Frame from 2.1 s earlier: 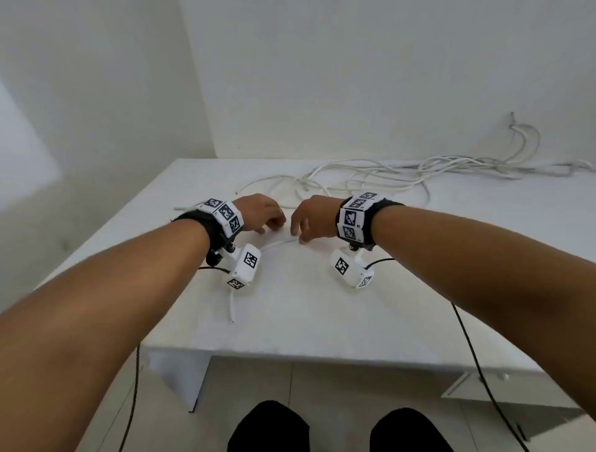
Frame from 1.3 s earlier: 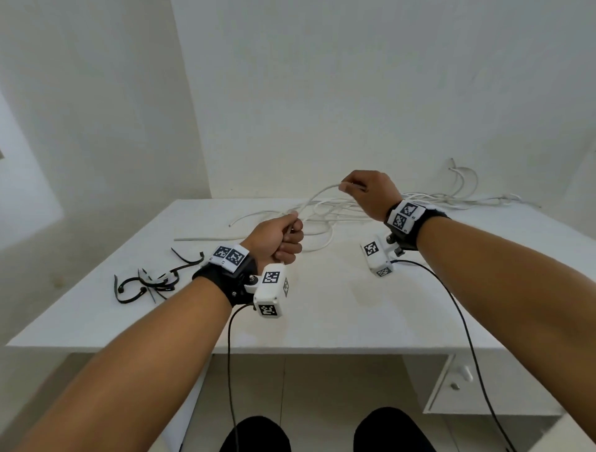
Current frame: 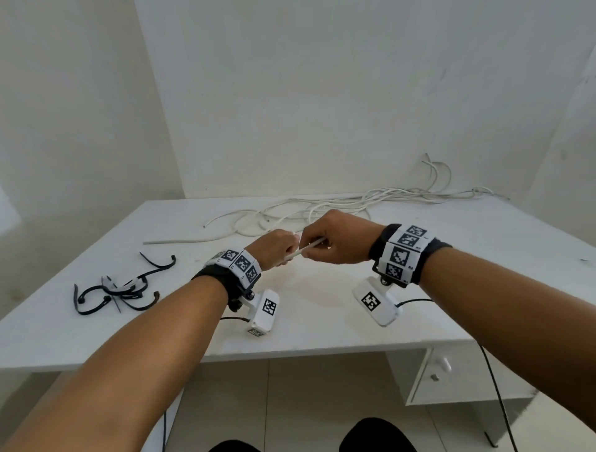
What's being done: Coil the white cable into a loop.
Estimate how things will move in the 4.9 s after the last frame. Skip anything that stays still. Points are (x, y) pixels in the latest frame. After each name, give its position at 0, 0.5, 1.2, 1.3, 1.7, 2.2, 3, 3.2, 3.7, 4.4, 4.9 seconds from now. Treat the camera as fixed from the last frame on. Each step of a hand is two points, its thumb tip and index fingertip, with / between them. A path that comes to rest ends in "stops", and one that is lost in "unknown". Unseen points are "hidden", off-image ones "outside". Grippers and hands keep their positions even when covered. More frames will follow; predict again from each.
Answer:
white cable: (302, 250) (304, 218) (285, 224) (281, 236) (297, 254) (309, 228) (292, 185) (289, 183) (287, 202) (307, 235) (295, 216)
left hand: (293, 247)/(288, 253) (300, 209)/(291, 241) (289, 168)/(289, 190) (285, 172)/(287, 192) (300, 227)/(291, 245) (303, 223)/(291, 252) (273, 169)/(280, 205) (277, 166)/(288, 199) (302, 198)/(299, 226) (316, 221)/(296, 248) (282, 176)/(279, 206)
right hand: (304, 249)/(303, 250) (311, 208)/(314, 207) (288, 233)/(286, 255) (283, 243)/(284, 262) (298, 256)/(298, 258) (319, 218)/(320, 216) (318, 200)/(316, 210) (305, 222)/(306, 237) (300, 255)/(302, 260) (315, 219)/(319, 217) (310, 229)/(301, 237)

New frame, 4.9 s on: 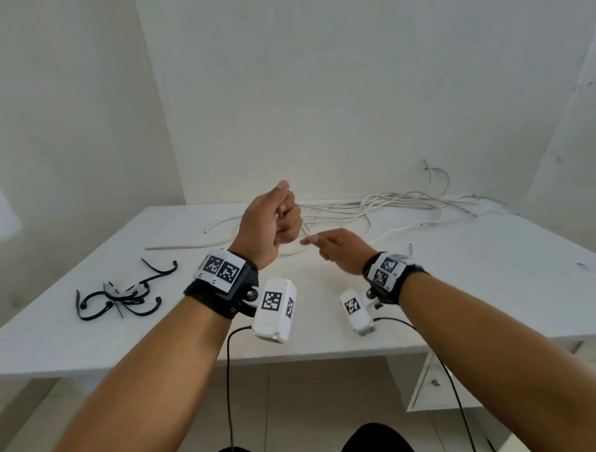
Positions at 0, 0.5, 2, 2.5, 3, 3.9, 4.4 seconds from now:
white cable: (296, 222) (276, 260) (281, 228) (281, 267) (302, 238) (277, 218) (268, 200)
left hand: (284, 182)/(281, 212) (277, 194)/(276, 226) (272, 185)/(281, 206) (292, 214)/(288, 245) (324, 254)/(297, 259) (236, 152)/(259, 180) (286, 186)/(276, 220)
right hand: (311, 234)/(302, 242) (280, 267)/(277, 269) (293, 247)/(283, 251) (291, 272)/(290, 275) (307, 244)/(311, 240) (295, 236)/(285, 242) (286, 256)/(284, 261)

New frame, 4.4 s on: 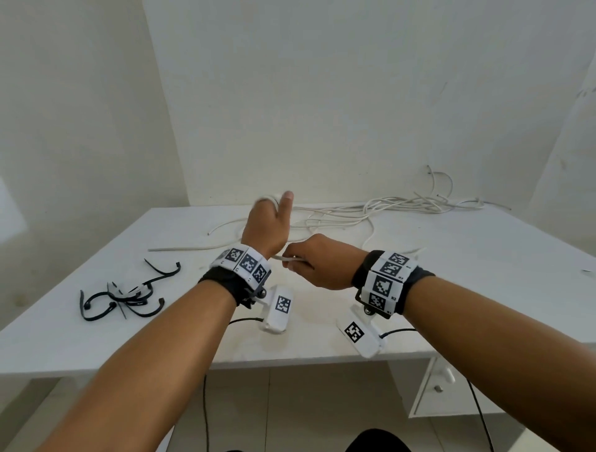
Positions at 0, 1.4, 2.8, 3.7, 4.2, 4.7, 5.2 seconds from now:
white cable: (272, 203) (285, 187) (299, 254) (296, 218) (295, 221) (299, 229) (244, 243)
left hand: (289, 189)/(280, 223) (285, 179)/(278, 206) (315, 226)/(299, 268) (293, 205)/(274, 219) (300, 208)/(282, 230) (287, 209)/(295, 215) (229, 212)/(235, 227)
right hand: (289, 260)/(287, 264) (305, 207)/(301, 226) (306, 252)/(312, 244) (318, 200)/(311, 196) (301, 218)/(300, 206) (309, 211)/(302, 192) (244, 228)/(247, 203)

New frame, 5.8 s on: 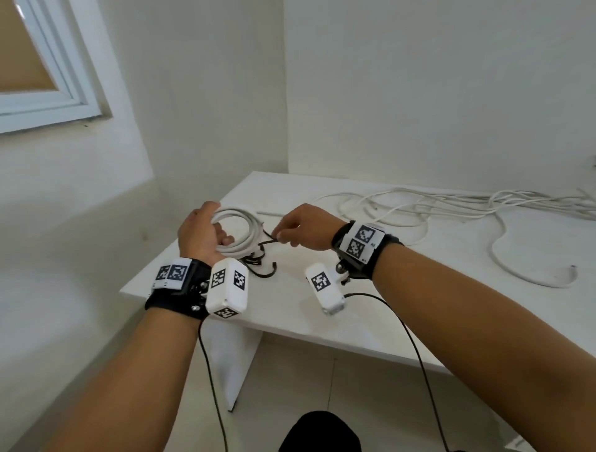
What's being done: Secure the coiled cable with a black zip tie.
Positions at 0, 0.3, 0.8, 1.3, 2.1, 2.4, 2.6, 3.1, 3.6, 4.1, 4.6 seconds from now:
white cable: (237, 232) (201, 239) (208, 234) (327, 220) (437, 250) (437, 251) (427, 244) (417, 241) (431, 248) (427, 246) (423, 243)
white zip tie: (247, 249) (243, 249) (250, 230) (382, 222) (450, 216) (451, 217) (443, 215) (423, 224) (441, 220) (446, 213) (429, 218)
left hand: (220, 207)/(212, 219) (180, 219)/(174, 231) (191, 215)/(187, 226) (315, 196)/(311, 206) (434, 221)/(438, 229) (440, 218)/(440, 228) (426, 213)/(423, 220) (402, 214)/(405, 219) (425, 220)/(422, 230) (425, 218)/(426, 224) (414, 217)/(414, 224)
right hand: (279, 235)/(276, 237) (242, 246)/(243, 244) (255, 232)/(260, 236) (384, 224)/(387, 228) (441, 226)/(436, 230) (440, 224)/(435, 230) (439, 218)/(438, 219) (411, 241)/(410, 228) (433, 209)/(438, 213) (445, 200)/(442, 204) (427, 215)/(425, 221)

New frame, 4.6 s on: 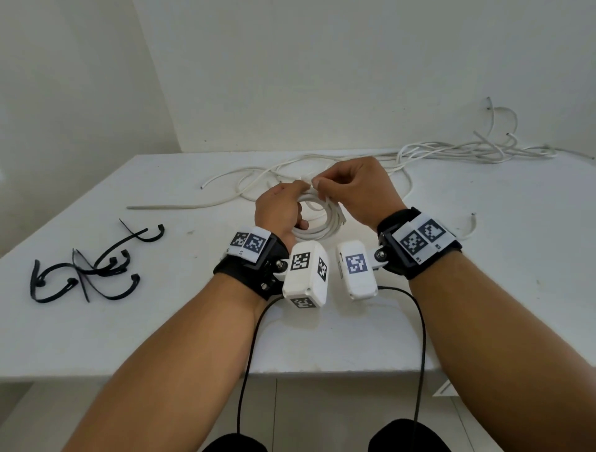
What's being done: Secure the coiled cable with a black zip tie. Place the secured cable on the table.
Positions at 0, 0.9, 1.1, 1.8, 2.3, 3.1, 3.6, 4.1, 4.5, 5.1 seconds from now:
white cable: (319, 215) (314, 214) (317, 212) (318, 206) (316, 209) (329, 220) (329, 219) (306, 197) (255, 173) (168, 162)
white zip tie: (311, 185) (318, 181) (321, 180) (324, 177) (324, 178) (340, 174) (338, 179) (328, 175) hidden hidden
left hand: (307, 186)/(305, 194) (313, 181)/(314, 186) (320, 177)/(318, 185) (315, 176)/(320, 176) (316, 177)/(320, 177) (325, 183)/(333, 190) (334, 188)/(328, 195) (305, 179)/(298, 176) (239, 167)/(243, 155) (170, 167)/(156, 157)
right hand: (317, 181)/(317, 188) (326, 174)/(325, 188) (325, 172)/(330, 175) (325, 177)/(341, 172) (322, 183)/(340, 175) (346, 152)/(346, 166) (336, 164)/(332, 179) (343, 173)/(334, 183) (299, 237)/(345, 211) (299, 240)/(353, 199)

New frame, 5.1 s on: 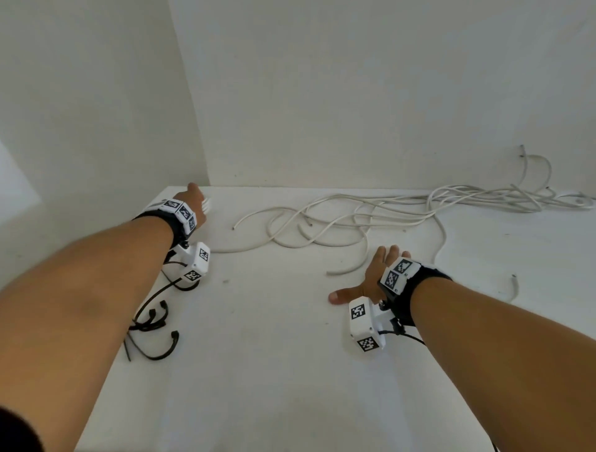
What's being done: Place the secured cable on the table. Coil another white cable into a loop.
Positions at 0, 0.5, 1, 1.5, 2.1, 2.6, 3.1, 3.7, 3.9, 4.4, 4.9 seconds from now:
white cable: (205, 205) (200, 213) (193, 213) (185, 214) stops
white cable: (244, 250) (244, 250) (244, 250) (262, 233) (367, 215) (383, 213) (414, 225) (369, 274) (357, 284) (369, 268) (389, 251)
left hand: (205, 208)/(192, 197) (199, 209)/(192, 209) (247, 236)/(240, 232) (251, 231)/(253, 231) (339, 205)/(348, 215) (354, 206)/(364, 228) (382, 234)/(378, 266) (341, 215)/(354, 225) (334, 218)/(346, 234) (331, 233)/(336, 253) (364, 232)/(360, 266)

